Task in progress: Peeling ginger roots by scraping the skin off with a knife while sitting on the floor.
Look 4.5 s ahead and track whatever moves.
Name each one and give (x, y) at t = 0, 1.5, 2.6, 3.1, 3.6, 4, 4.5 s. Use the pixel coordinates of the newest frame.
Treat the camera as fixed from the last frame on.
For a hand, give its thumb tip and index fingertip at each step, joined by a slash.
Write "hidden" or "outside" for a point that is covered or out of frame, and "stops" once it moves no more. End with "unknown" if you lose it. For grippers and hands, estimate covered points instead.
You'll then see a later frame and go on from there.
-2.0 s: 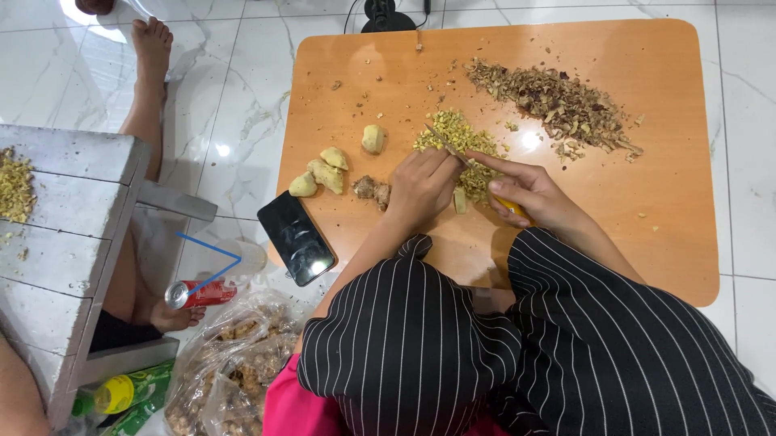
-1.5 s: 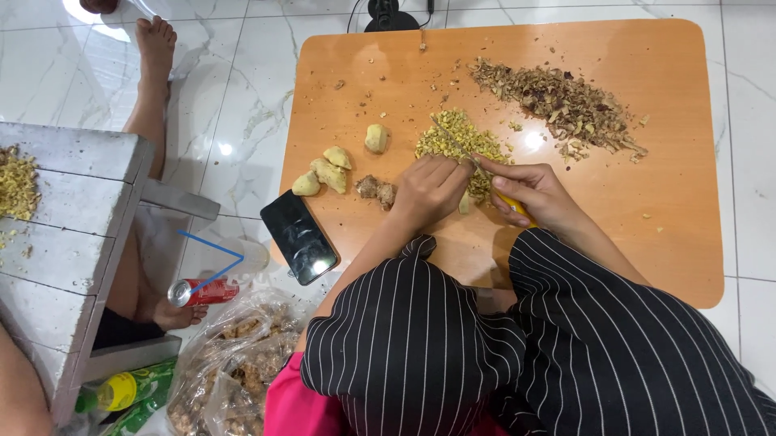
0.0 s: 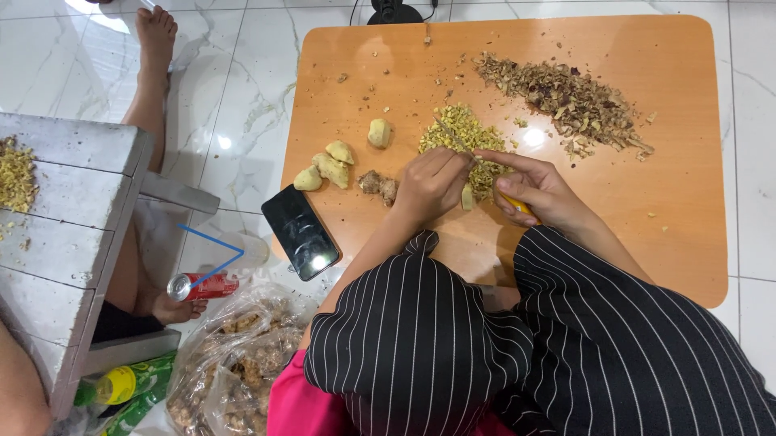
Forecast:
yellow-handled knife: (483, 166) (487, 171) (517, 158) (553, 129) (561, 123) stops
left hand: (467, 159)/(467, 161) (472, 159)/(471, 157) (464, 156)/(461, 158) (481, 202)/(493, 173) (476, 199)/(472, 194) (463, 198)/(468, 187) (471, 191)/(490, 181)
right hand: (503, 182)/(482, 151) (501, 174)/(483, 155) (523, 149)/(505, 132) (525, 148)/(522, 129) (536, 141)/(532, 126) (537, 139)/(533, 123) (532, 141)/(527, 125)

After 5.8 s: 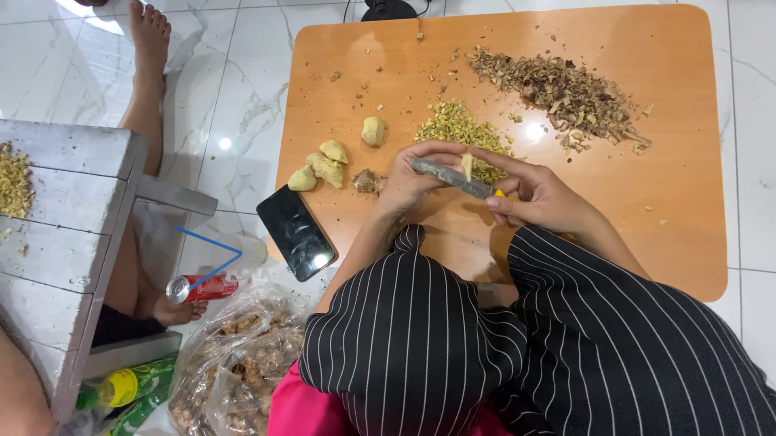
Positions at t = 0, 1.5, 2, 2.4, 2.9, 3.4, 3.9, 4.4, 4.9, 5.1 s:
yellow-handled knife: (474, 188) (488, 162) (478, 169) (488, 176) (484, 179) (496, 174) (484, 179) stops
peeled ginger slice: (467, 166) hidden (459, 205) stops
left hand: (459, 175)/(457, 145) (475, 196)/(466, 193) (479, 185)/(478, 187) (476, 177)/(480, 180) (469, 175)/(465, 179) (466, 167)/(468, 168) (467, 170)/(465, 172) (475, 176)/(469, 183) (466, 167)/(460, 174) (462, 163)/(460, 171)
right hand: (491, 200)/(472, 148) (494, 179)/(485, 147) (489, 191)/(477, 154) (501, 190)/(476, 152) (497, 187)/(474, 159) (502, 182)/(481, 139) (498, 191)/(473, 158) stops

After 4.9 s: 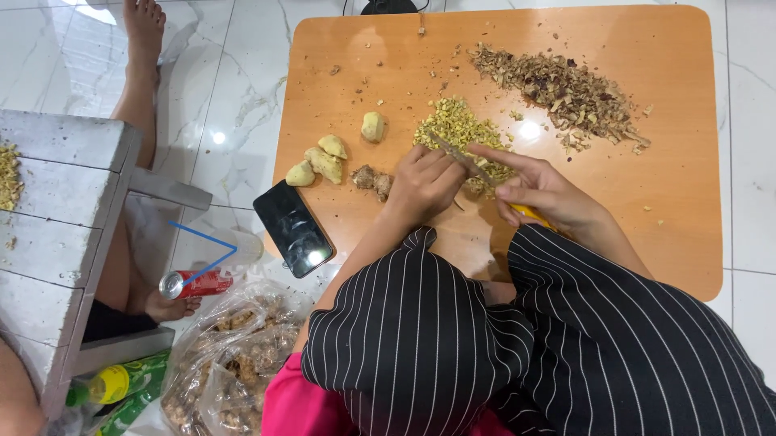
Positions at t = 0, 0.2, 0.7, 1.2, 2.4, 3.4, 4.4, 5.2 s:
yellow-handled knife: (487, 179) (484, 176) (487, 170) (485, 167) (482, 168) (505, 175) (483, 169) (480, 174)
right hand: (495, 188)/(474, 147) (496, 188)/(474, 152) (498, 181)/(478, 154) (494, 176)/(477, 154) (496, 180)/(477, 154) (509, 172)/(485, 136) (495, 178)/(479, 154) (492, 184)/(467, 149)

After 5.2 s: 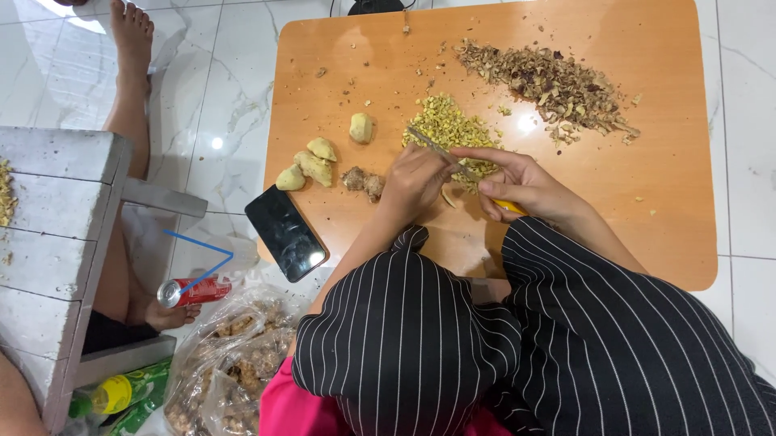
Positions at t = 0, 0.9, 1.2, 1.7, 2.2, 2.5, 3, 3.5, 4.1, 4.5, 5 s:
yellow-handled knife: (468, 173) (482, 164) (473, 167) (471, 169) (469, 170) (483, 146) (495, 142) stops
peeled ginger slice: (447, 197) (447, 197) (447, 197) (447, 197) (447, 197) (447, 197) (447, 197) (450, 189) (449, 180) (453, 171) (459, 160)
left hand: (457, 164)/(451, 171) (447, 156)/(451, 162) (449, 154)/(453, 160) (457, 161)/(455, 165) (457, 162)/(455, 170) (466, 172)/(468, 175) (448, 174)/(458, 157) (455, 197)/(456, 188) (457, 182)/(453, 181) (455, 184)/(459, 170) (447, 182)/(462, 148)
right hand: (480, 183)/(454, 149) (487, 162)/(465, 135) (482, 177)/(459, 141) (480, 180)/(457, 146) (481, 182)/(457, 150) (490, 158)/(477, 128) (501, 152)/(484, 114) (502, 153)/(483, 115) (502, 151)/(487, 109) (501, 150)/(490, 100) (500, 151)/(486, 106)

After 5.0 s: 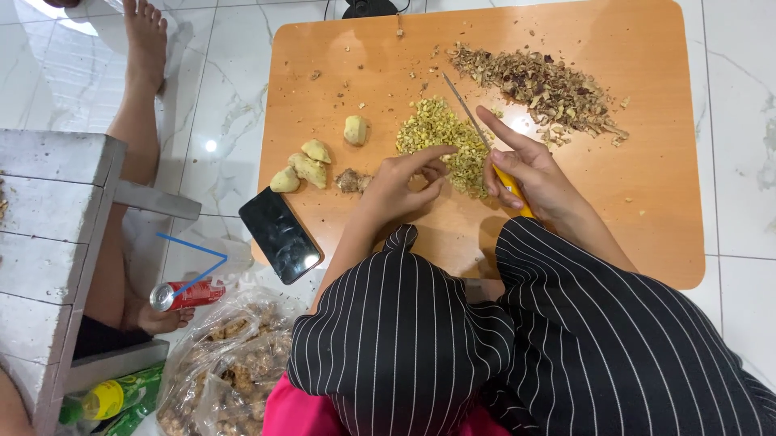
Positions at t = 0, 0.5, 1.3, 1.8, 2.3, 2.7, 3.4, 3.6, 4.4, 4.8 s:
yellow-handled knife: (486, 144) (469, 169) (466, 172) (460, 173) (459, 173) (484, 154) (462, 170) (454, 176) (461, 184) (462, 181)
left hand: (440, 183)/(454, 150) (450, 157)/(435, 122) (449, 161)/(452, 156) (460, 178)/(459, 174) (449, 175)/(451, 165) (456, 174)/(461, 164) (461, 182)/(442, 176) (462, 175)/(451, 179) (444, 159)/(440, 145) (445, 167)/(443, 148)
right hand: (492, 153)/(477, 108) (479, 179)/(458, 145) (478, 182)/(457, 145) (470, 186)/(454, 150) (473, 186)/(458, 153) (490, 166)/(474, 129) (468, 196)/(460, 138) (468, 201)/(456, 139) (478, 195)/(456, 147) (478, 191)/(453, 155)

